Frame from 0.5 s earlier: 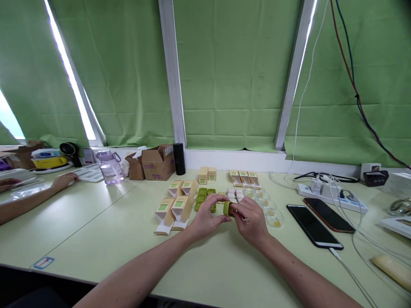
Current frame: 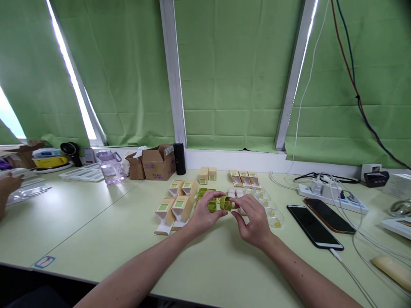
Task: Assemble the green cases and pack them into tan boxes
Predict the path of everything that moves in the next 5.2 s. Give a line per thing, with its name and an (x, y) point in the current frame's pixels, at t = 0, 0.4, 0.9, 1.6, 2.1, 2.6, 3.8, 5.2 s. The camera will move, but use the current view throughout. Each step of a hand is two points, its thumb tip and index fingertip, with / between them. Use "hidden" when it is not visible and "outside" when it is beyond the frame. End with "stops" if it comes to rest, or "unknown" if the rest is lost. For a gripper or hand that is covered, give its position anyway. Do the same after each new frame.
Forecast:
left hand: (226, 212)/(224, 196) (231, 215)/(227, 198) (223, 203)/(224, 201) (227, 202)/(225, 205) (226, 202)/(224, 205) (225, 203)/(223, 206) (225, 201)/(222, 205) (224, 210)/(226, 194)
right hand: (236, 211)/(229, 201) (234, 213)/(228, 197) (235, 209)/(231, 194) (235, 209)/(230, 196) (234, 209)/(229, 196) (234, 210)/(229, 197) (235, 209)/(230, 196) (236, 208)/(230, 193)

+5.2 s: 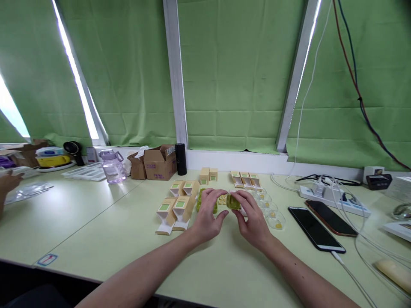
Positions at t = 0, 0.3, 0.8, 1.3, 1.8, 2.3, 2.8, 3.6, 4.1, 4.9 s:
left hand: (225, 211)/(227, 195) (226, 210)/(228, 196) (226, 209)/(228, 196) (225, 208)/(228, 197) (225, 208)/(228, 197) (225, 208)/(228, 196) (226, 208)/(228, 196) (224, 203)/(223, 197) (226, 199)/(223, 207) (225, 206)/(225, 195)
right hand: (238, 209)/(231, 193) (235, 210)/(232, 197) (235, 210)/(228, 203) (235, 210)/(227, 203) (235, 209)/(228, 204) (235, 209)/(227, 204) (235, 209)/(226, 203) (236, 210)/(231, 194) (235, 211)/(229, 198) (235, 205)/(231, 195)

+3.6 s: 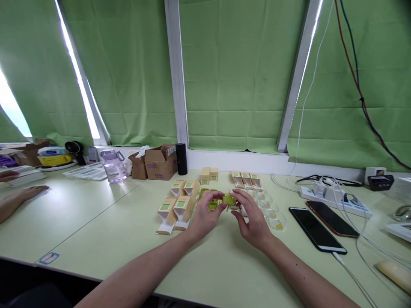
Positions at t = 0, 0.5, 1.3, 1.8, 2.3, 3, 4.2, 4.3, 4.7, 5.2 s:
green case cap with gold loop: (229, 200) (229, 205) (232, 202) (231, 205) (222, 197) stops
white case insert: (245, 211) (245, 211) (245, 211) (245, 211) (245, 211) (244, 209) (238, 200) stops
left hand: (225, 203)/(223, 197) (226, 199)/(223, 207) (226, 206)/(225, 195) (233, 214)/(231, 195) (226, 205)/(220, 191) (218, 200)/(218, 190) (217, 196)/(220, 190) stops
right hand: (237, 210)/(232, 194) (235, 211)/(230, 198) (236, 205)/(231, 195) (237, 203)/(232, 195) (246, 195)/(246, 193) (251, 211)/(246, 210) (241, 201)/(237, 198) (240, 202)/(238, 197) (237, 207)/(237, 198) (234, 204)/(234, 198)

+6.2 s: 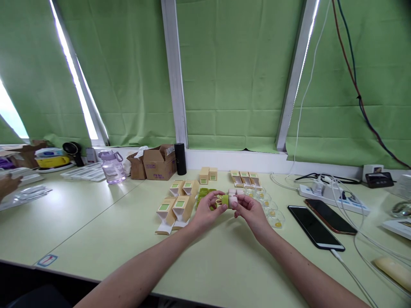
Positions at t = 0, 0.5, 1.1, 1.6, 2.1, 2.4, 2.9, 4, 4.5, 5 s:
left hand: (230, 205)/(225, 196) (231, 207)/(226, 197) (233, 212)/(224, 203) (228, 207)/(224, 191) (227, 208)/(229, 193) (227, 203)/(226, 190) (230, 206)/(232, 195) (231, 208)/(229, 195) (233, 210)/(231, 194) (234, 208)/(233, 196)
right hand: (232, 202)/(232, 200) (230, 204)/(230, 202) (231, 203)/(228, 197) (233, 200)/(233, 198) (230, 202)/(233, 204) (228, 210)/(230, 197) (231, 211)/(224, 202) stops

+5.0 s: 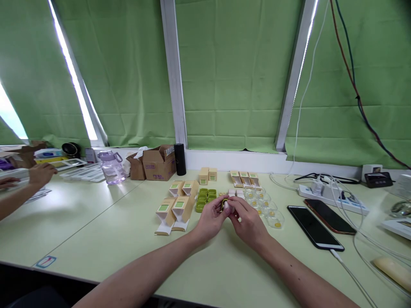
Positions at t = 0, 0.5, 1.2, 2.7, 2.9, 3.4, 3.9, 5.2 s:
green case cap with gold loop: (225, 204) (225, 203) (228, 202) (228, 200) (228, 201) (228, 204) (226, 200) (220, 195)
white case insert: (228, 206) (228, 206) (228, 205) (233, 199) (233, 200) (233, 202) hidden (224, 199)
left hand: (233, 209)/(233, 197) (234, 208)/(233, 197) (230, 206)/(230, 194) (218, 203)/(223, 193) (219, 205)/(228, 196) (223, 208)/(230, 197) (226, 206)/(226, 193) (219, 193)/(221, 203)
right hand: (232, 210)/(225, 203) (232, 210)/(225, 203) (232, 211)/(228, 195) (234, 199)/(234, 195) (234, 199)/(232, 198) (235, 198)/(230, 204) (237, 198)/(233, 207) (268, 206)/(267, 208)

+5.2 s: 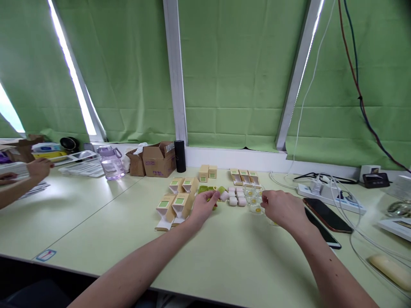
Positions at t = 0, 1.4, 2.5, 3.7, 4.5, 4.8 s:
clear shell with yellow sticker: (272, 219) (231, 213) (237, 199) (231, 201) stops
right hand: (268, 204)/(267, 206) (238, 219)/(232, 200) (244, 195)/(238, 193) (235, 204)/(236, 198) stops

